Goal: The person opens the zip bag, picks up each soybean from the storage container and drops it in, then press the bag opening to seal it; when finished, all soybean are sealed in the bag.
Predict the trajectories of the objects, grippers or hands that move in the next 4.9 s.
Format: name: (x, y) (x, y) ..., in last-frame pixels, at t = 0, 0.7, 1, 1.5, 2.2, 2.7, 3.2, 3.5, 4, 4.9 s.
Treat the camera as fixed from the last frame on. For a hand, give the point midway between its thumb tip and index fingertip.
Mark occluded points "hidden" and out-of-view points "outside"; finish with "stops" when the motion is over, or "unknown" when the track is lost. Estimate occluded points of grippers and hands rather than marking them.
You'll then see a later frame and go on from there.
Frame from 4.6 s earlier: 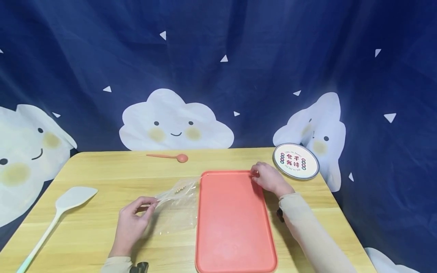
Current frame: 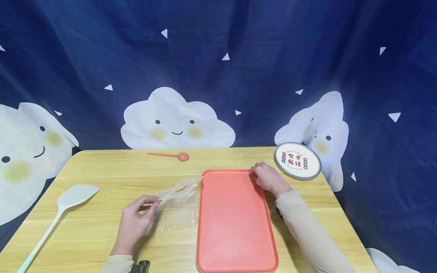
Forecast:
small yellow soybean: hidden (252, 175) (247, 177) (228, 176) (188, 182) (182, 184) hidden hidden hidden hidden
left hand: (157, 204) (156, 204) (157, 203) (157, 204) (156, 203) (155, 203) (152, 201) stops
right hand: (253, 177) (252, 178) (246, 178) (226, 178) (187, 183) (181, 185) (197, 172) (204, 173) (207, 178) (212, 179)

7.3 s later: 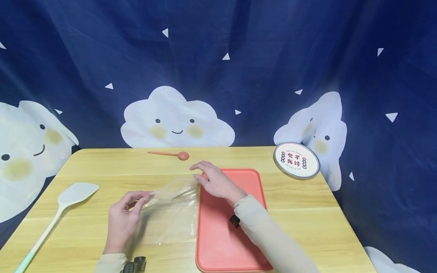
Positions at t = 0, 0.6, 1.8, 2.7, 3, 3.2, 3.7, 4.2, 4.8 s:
clear plastic zip bag: (170, 212) (168, 202) (205, 202) (201, 207) (204, 202) (202, 199) (202, 195) (202, 195) (194, 200)
left hand: (146, 197) (132, 185) (199, 172) (204, 178) (202, 176) (191, 172) (170, 169) (164, 169) (151, 171)
right hand: (190, 174) (197, 172) (208, 174) (207, 180) (210, 177) (215, 174) (234, 171) (245, 174) (236, 182)

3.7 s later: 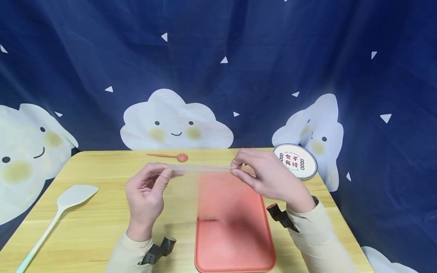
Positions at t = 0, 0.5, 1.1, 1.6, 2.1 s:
clear plastic zip bag: (201, 195) (201, 195) (193, 200) (161, 214) (163, 213)
left hand: (169, 170) (163, 170) (151, 172) (130, 176) (138, 173)
right hand: (232, 172) (242, 175) (234, 182) (205, 185) (189, 176)

